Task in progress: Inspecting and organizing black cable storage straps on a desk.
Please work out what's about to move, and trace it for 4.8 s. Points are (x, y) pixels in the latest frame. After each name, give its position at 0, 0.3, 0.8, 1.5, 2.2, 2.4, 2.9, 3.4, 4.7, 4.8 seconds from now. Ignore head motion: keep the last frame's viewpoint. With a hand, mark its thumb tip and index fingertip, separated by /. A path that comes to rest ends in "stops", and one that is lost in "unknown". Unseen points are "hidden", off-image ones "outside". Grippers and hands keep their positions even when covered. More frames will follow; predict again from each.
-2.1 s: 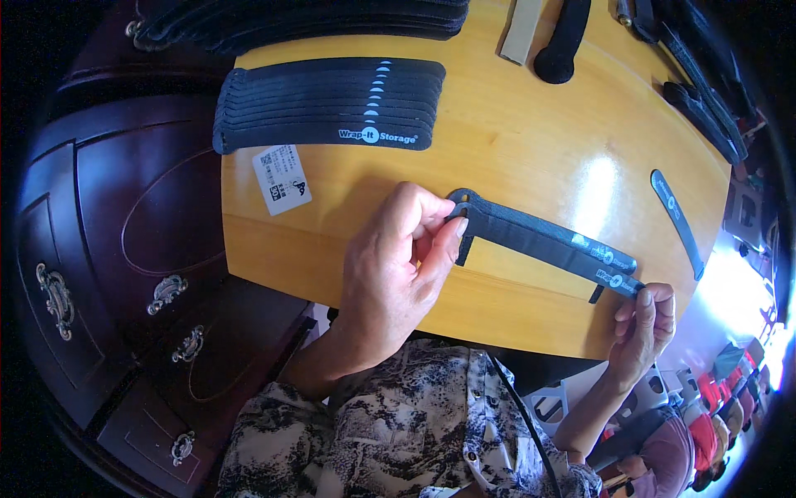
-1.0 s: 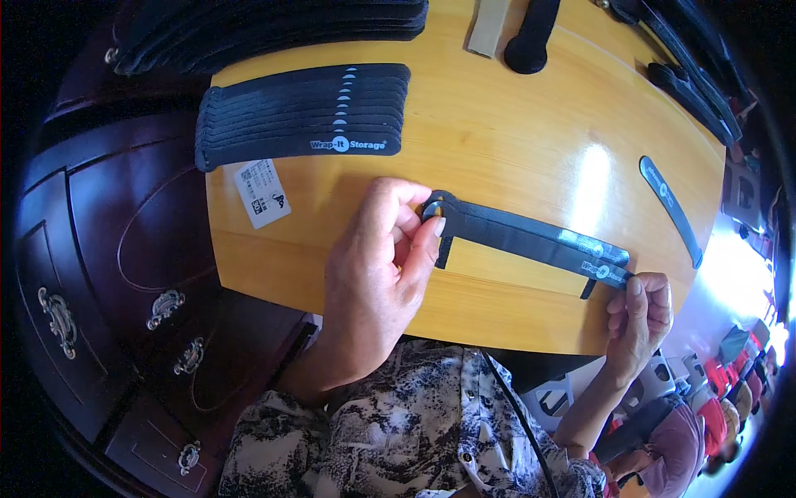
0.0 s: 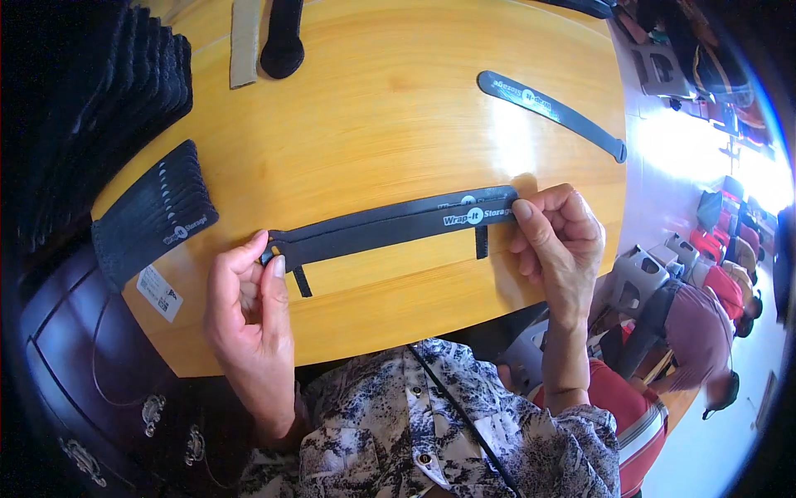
black Wrap-It strap: (557, 111) (557, 111) (557, 111) (557, 111) (557, 111) (557, 111) (557, 111) (557, 111) (431, 269) (418, 264)
left hand: (275, 261)/(265, 239) (272, 260)/(264, 239) (272, 263)/(265, 242) (276, 262)/(269, 246) (287, 255)/(271, 228) (286, 270)/(257, 229) (367, 288)/(353, 215) (358, 286)/(352, 217) (326, 316)/(322, 294) (311, 314)/(306, 283)
right hand: (520, 204)/(523, 214) (516, 203)/(522, 213) (516, 201)/(521, 213) (512, 198)/(525, 208) (525, 186)/(535, 195) (526, 213)/(536, 206) (386, 307)/(387, 208) (489, 206)/(503, 138) (505, 265)/(489, 242) (513, 253)/(489, 233)

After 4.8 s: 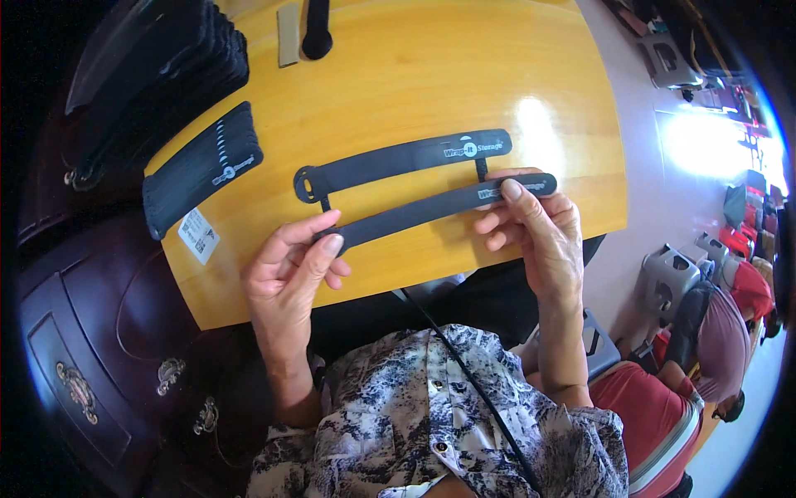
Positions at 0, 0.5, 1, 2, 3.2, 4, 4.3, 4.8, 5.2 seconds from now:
black Wrap-It strap: (432, 208) (424, 206) (422, 201) (415, 179) (413, 177) (402, 176) stops
left hand: (333, 243)/(331, 216) (315, 238)/(309, 214) (314, 225)/(304, 211) (320, 201)/(304, 197) (321, 200)/(308, 184) (310, 199)/(303, 193) (308, 199)/(302, 196) (306, 196)/(300, 207) (307, 196)/(301, 208)
right hand: (512, 185)/(491, 175) (519, 179)/(509, 183) (526, 186)/(526, 188) (535, 158)/(540, 171) (533, 156)/(537, 168) (517, 156)/(524, 168) (513, 157)/(521, 169) (511, 157)/(521, 171) (516, 154)/(529, 159)

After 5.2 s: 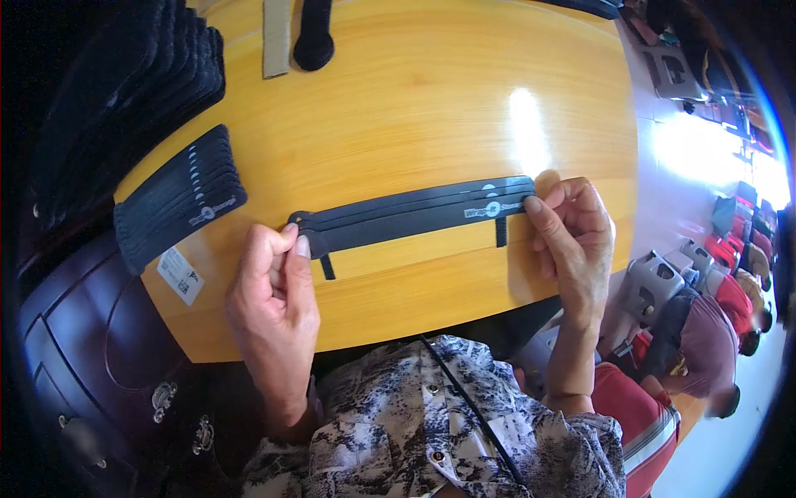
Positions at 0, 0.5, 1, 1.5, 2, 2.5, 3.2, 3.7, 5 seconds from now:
black Wrap-It strap: (413, 222) (411, 224) (409, 248) stops
bundle of black straps: (315, 25) (315, 25) (315, 25) (315, 25) (315, 25) outside (414, 216) (452, 226) (485, 210)
left hand: (300, 240)/(294, 255) (303, 237)/(298, 257) (376, 288)/(354, 223) (402, 273)/(394, 203) (410, 268)/(393, 200) (380, 265)/(372, 221) (414, 293)/(409, 265) (425, 297)/(426, 281) (428, 282)/(431, 270)
right hand: (533, 199)/(546, 205) (537, 195)/(547, 202) (468, 260)/(474, 214) (454, 259)/(439, 179) (434, 153)/(419, 76) (343, 79)/(329, 41) (442, 295)/(439, 238) (458, 301)/(460, 250) (453, 295)/(477, 265)

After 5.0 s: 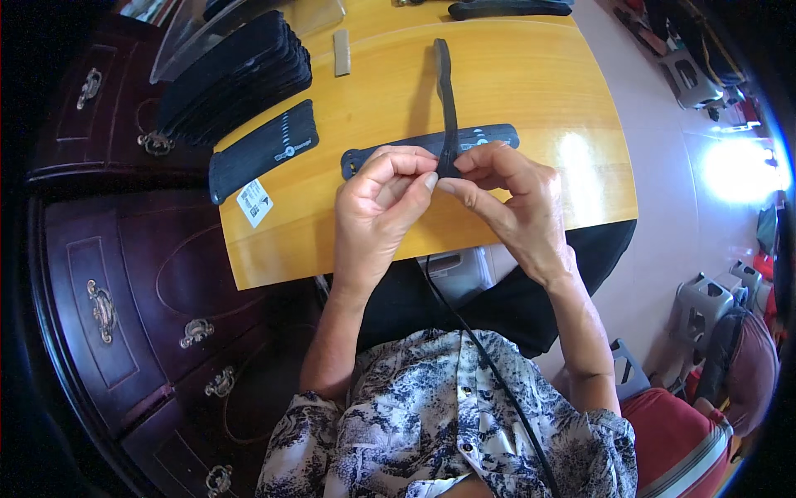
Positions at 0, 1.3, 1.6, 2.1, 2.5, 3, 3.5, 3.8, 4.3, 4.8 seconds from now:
bundle of black straps: (448, 105) (486, 102) (487, 118) (679, 165) (723, 177) (705, 193) (564, 219) (562, 194) (613, 223) (613, 228)
black Wrap-It strap: hidden hidden (559, 183) (600, 122) (532, 54) (518, 47) (520, 64) stops
left hand: (431, 177)/(433, 169) (493, 170)/(478, 168) (531, 188)/(519, 189) (494, 109)/(482, 117) (464, 53)/(448, 60) (450, 60)/(428, 61) (395, 149)/(388, 137) (536, 350)/(566, 345) (587, 300)/(593, 288) (559, 285)/(573, 275)
right hand: (450, 187)/(468, 169) (482, 196)/(515, 181) (591, 182)/(588, 187) (728, 191)/(719, 194) (745, 223)/(741, 220) (752, 253)/(743, 243) (674, 267)/(649, 260) (652, 317)/(641, 296) (585, 291)/(606, 283) (575, 291)/(586, 281)

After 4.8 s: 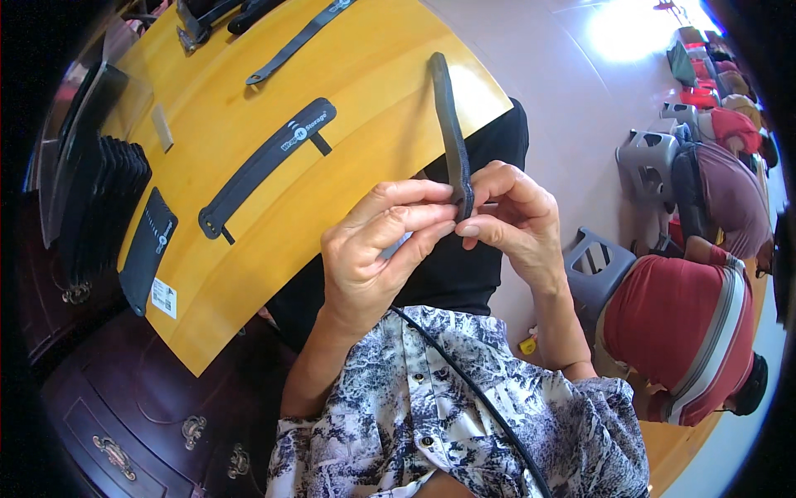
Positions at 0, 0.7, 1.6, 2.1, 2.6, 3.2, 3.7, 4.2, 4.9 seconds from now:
bundle of black straps: (453, 134) (460, 150) (467, 146) (441, 150) (479, 136) (617, 154) outside (179, 56) (204, 85)
black Wrap-It strap: hidden hidden hidden (431, 179) (490, 195) (491, 133) (336, 232) (332, 335) (324, 290)
left hand: (440, 225)/(446, 208) (430, 236)/(433, 224) (445, 223)/(440, 215) (408, 164)/(403, 168) (498, 205)/(487, 175) (373, 133)/(390, 130) (250, 305)/(267, 286) (286, 386)/(291, 366) (269, 350)/(276, 334)
right hand: (461, 222)/(471, 204) (442, 238)/(464, 227) (448, 234)/(471, 220) (481, 235)/(491, 218) (503, 225)/(510, 211) (673, 180)/(664, 167) (571, 34)/(539, 22) (198, 78)/(213, 55) (193, 245)/(213, 213)

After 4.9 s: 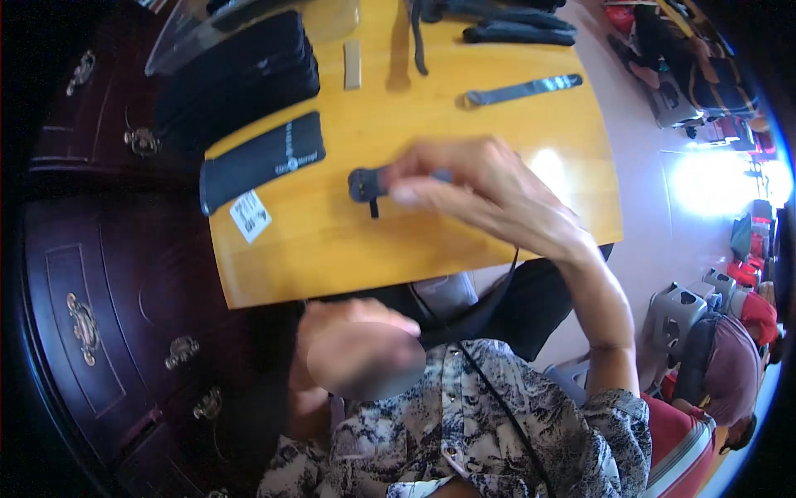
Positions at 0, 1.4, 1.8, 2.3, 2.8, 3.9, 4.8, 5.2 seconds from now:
black Wrap-It strap: (483, 311) (451, 222) (444, 201) (448, 196) (448, 195) (445, 192) (447, 192) (438, 189)
left hand: (393, 335)/(408, 325) (357, 236)/(360, 225) (352, 219)/(352, 204) (358, 204)/(352, 198) (360, 203)/(353, 200) (367, 202)/(357, 198) (367, 204)/(359, 193) (357, 204)/(351, 195)
right hand: (398, 205)/(402, 183) (535, 218)/(542, 220) (544, 199)/(543, 203) (553, 188)/(553, 196) (552, 184)/(554, 196) (557, 177)/(558, 191) (550, 182)/(549, 190) (533, 180)/(536, 189)

